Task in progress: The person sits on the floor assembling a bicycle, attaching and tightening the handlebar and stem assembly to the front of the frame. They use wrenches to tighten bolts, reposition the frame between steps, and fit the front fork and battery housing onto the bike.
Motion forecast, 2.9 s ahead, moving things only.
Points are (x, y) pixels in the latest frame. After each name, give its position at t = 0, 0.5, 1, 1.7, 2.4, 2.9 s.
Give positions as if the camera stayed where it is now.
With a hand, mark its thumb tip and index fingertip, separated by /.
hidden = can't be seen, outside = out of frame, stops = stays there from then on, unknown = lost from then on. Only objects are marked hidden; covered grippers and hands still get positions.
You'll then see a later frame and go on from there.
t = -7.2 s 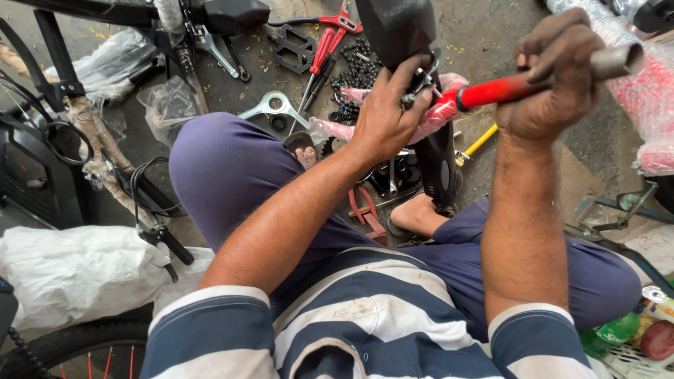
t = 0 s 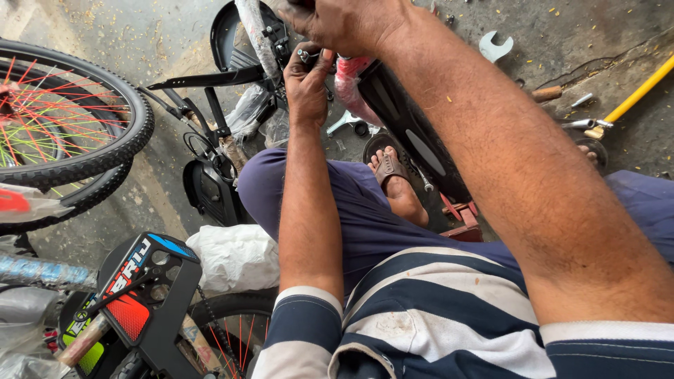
red bicycle fork with black mudguard: (350, 72) (350, 75) (354, 79) (350, 60) (337, 37) (328, 46)
small metal socket wrench: (306, 56) (307, 61) (308, 57) (306, 58) (287, 50) (280, 56)
left hand: (329, 47)/(327, 42) (328, 52)/(327, 51) (331, 51)/(329, 50) (326, 51)/(328, 48) (306, 43)/(306, 43) (298, 50)/(298, 48)
right hand: (272, 11)/(293, 8) (300, 33)/(268, 5) (295, 32)/(281, 12) (331, 40)/(349, 9) (351, 21)/(361, 5) (344, 37)/(355, 14)

